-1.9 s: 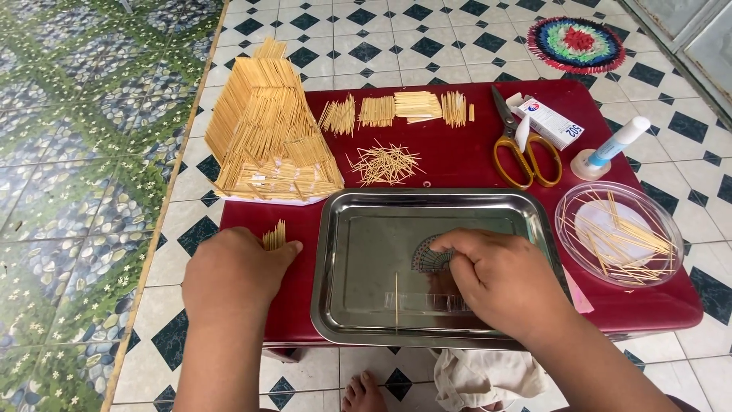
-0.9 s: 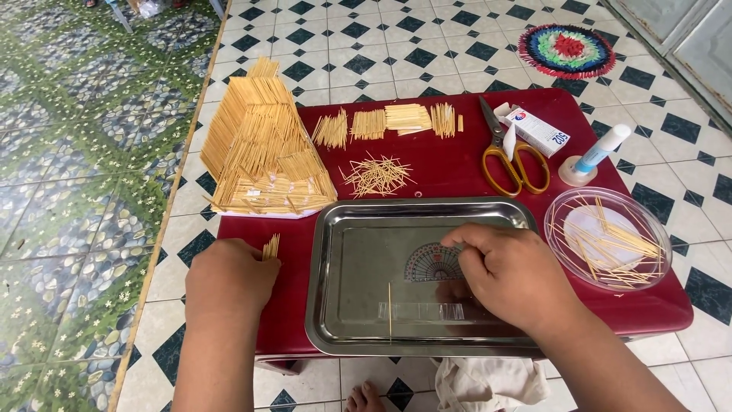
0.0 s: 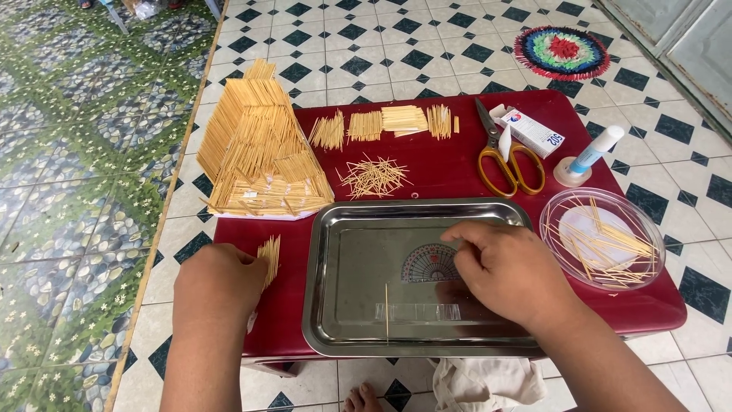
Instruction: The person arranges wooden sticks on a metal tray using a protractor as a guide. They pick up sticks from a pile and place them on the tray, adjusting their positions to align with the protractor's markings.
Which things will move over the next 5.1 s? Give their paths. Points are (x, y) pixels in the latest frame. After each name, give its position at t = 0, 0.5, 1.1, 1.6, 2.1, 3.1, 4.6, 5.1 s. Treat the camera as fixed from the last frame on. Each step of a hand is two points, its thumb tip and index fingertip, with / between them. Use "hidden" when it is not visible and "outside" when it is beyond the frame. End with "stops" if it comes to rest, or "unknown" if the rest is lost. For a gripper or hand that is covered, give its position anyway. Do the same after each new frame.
clear plastic protractor: (432, 265) (430, 267) (578, 264) (549, 257) (432, 257) (420, 271) (422, 286) (422, 286)
single wooden toothpick: hidden hidden hidden hidden (268, 216) (291, 218) stops
left hand: (257, 267)/(251, 265) (251, 267)/(262, 263) (248, 270)/(264, 259) (245, 266)/(254, 266) (265, 235)/(271, 225) (289, 237)/(295, 227) stops
right hand: (465, 247)/(447, 236) (434, 285)/(424, 240) (564, 235)/(570, 253) (553, 249)/(552, 244) (429, 260)/(435, 242) (413, 268)/(412, 246) (412, 285)/(410, 264) (412, 285)/(411, 265)

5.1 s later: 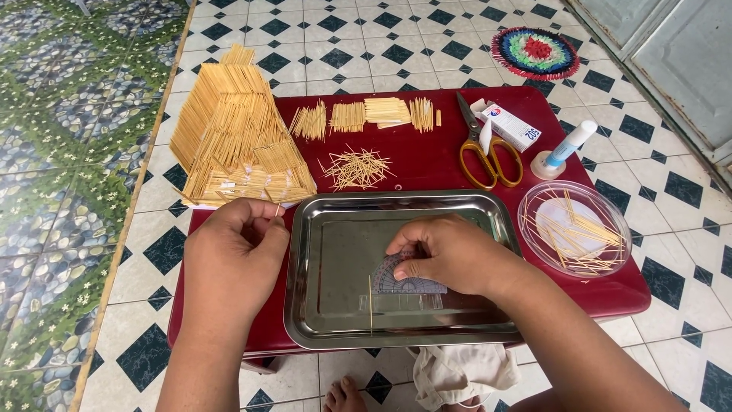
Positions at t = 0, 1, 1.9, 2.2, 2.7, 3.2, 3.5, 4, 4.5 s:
clear plastic protractor: (406, 277) (412, 278) (448, 249) (576, 268) (577, 287) (573, 298) (570, 300) (564, 304) hidden
single wooden toothpick: (278, 211) (380, 295) (328, 237) (310, 217) (311, 226) (342, 249) (362, 264) (402, 280) hidden
left hand: (273, 228)/(281, 220) (368, 301)/(384, 305) (330, 241)/(351, 245) (304, 231)/(330, 230) (307, 241)/(333, 238) (334, 246)/(361, 239) (351, 251)/(374, 249) (400, 270)/(411, 269) (301, 246)/(278, 242)
right hand: (396, 276)/(395, 256) (398, 273)/(392, 255) (448, 235)/(437, 227) (588, 247)/(588, 239) (548, 268)/(562, 261) (563, 262)/(576, 262) (463, 268)/(453, 255) (397, 300)/(393, 275) (517, 218)/(504, 224)

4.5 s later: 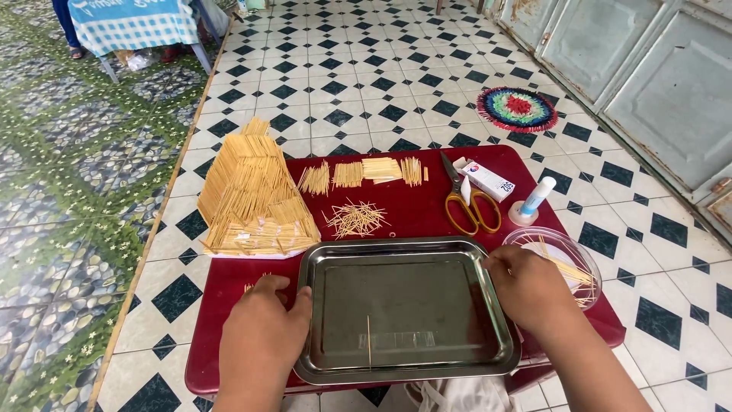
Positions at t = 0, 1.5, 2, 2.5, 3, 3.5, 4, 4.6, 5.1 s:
clear plastic protractor: (535, 332) (535, 332) (535, 332) (535, 332) (535, 332) (535, 332) (535, 332) (545, 339) (457, 352)
rectangular metal tray: (404, 308) (393, 245) (380, 253) (400, 316) (392, 321) (386, 333) (397, 337) stops
single wooden toothpick: hidden (538, 233) (528, 211) (498, 222) (484, 232) (476, 240) (539, 239) (571, 322) (482, 340)
left hand: (307, 289)/(286, 286) (375, 323)/(360, 271) (248, 284)/(302, 245) (296, 276)/(314, 278) (290, 271)/(299, 284) (290, 293)/(286, 301) (291, 309)/(293, 293) (312, 291)/(307, 278) (394, 341)/(387, 298)
right hand: (495, 261)/(485, 266) (545, 220)/(541, 225) (527, 224)/(509, 226) (504, 231)/(489, 237) (489, 240)/(474, 248) (486, 249)/(471, 254) (542, 251)/(526, 253) (533, 326)/(554, 348) (468, 349)/(465, 336)

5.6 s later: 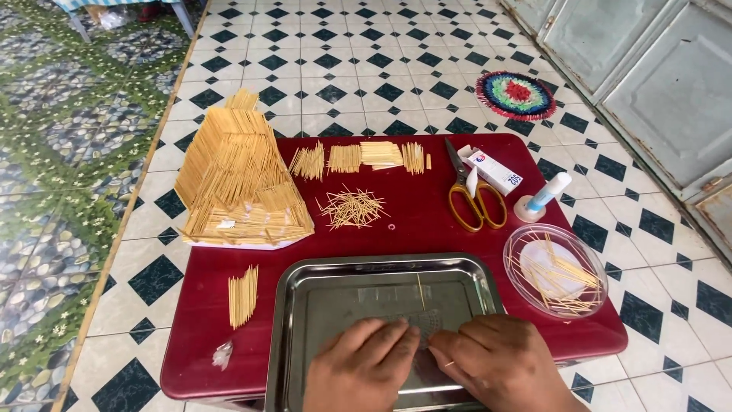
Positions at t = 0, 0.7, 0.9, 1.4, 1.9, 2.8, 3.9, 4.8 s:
clear plastic protractor: (421, 326) (403, 313) (400, 309) (399, 304) (398, 306) stops
single wooden toothpick: (448, 364) (440, 361) (448, 351) (443, 347) (442, 346) (446, 344) (446, 342) (423, 275)
left hand: (408, 336)/(414, 332) (408, 324)/(413, 325) (408, 323)/(411, 325) (403, 322)/(408, 328) (399, 323)/(407, 329) (399, 320)/(408, 331) (396, 324)/(407, 334) (388, 337)/(401, 343)
right hand: (433, 345)/(442, 346) (419, 337)/(433, 343) (429, 326)/(436, 326) (427, 320)/(433, 323) (427, 326)/(428, 321) (429, 327)/(431, 322) (428, 329)/(430, 326) (440, 265)/(425, 275)

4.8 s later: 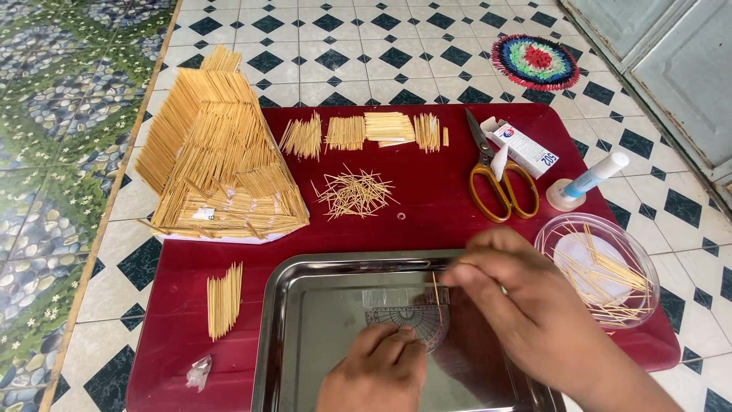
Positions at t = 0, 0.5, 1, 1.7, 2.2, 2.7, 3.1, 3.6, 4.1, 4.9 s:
clear plastic protractor: (409, 322) (393, 320) (402, 321) (404, 323) (405, 323) (404, 324) (403, 325) (403, 325) (402, 327) (380, 383)
single wooden toothpick: (440, 284) (387, 284) (378, 287) (380, 296) (378, 297) (378, 285) stops
left hand: (394, 349)/(409, 356) (400, 348)/(411, 353) (395, 347)/(409, 358) (401, 342)/(411, 352) (401, 343)/(411, 351) (403, 343)/(411, 348) (403, 341)/(411, 348) (404, 342)/(410, 350) (406, 343)/(413, 351) (351, 334)/(346, 319)
right hand: (463, 273)/(443, 282) (398, 296)/(392, 277) (382, 273)/(390, 278) (385, 272)/(391, 284) (377, 281)/(381, 278) (375, 283)/(373, 266) (374, 285)/(373, 265) stops

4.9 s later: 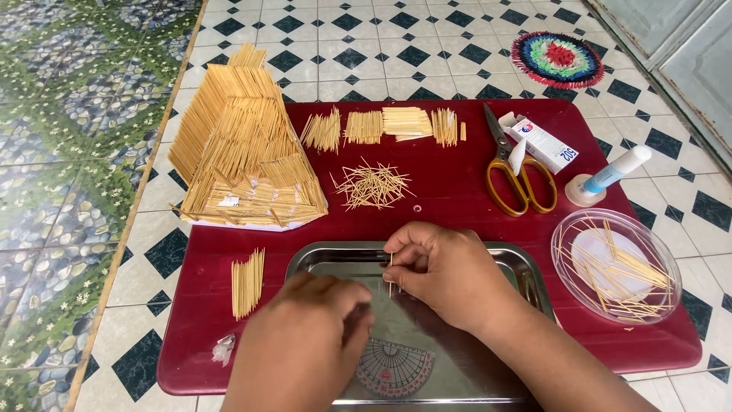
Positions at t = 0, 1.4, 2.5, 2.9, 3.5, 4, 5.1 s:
left hand: (366, 319)/(362, 304) (392, 310)/(379, 266) stops
right hand: (387, 277)/(388, 258) (387, 284)/(390, 263) (384, 287)/(388, 264) (386, 290)/(390, 260) (385, 289)/(384, 271) (386, 289)/(383, 271) (387, 290)/(390, 278)

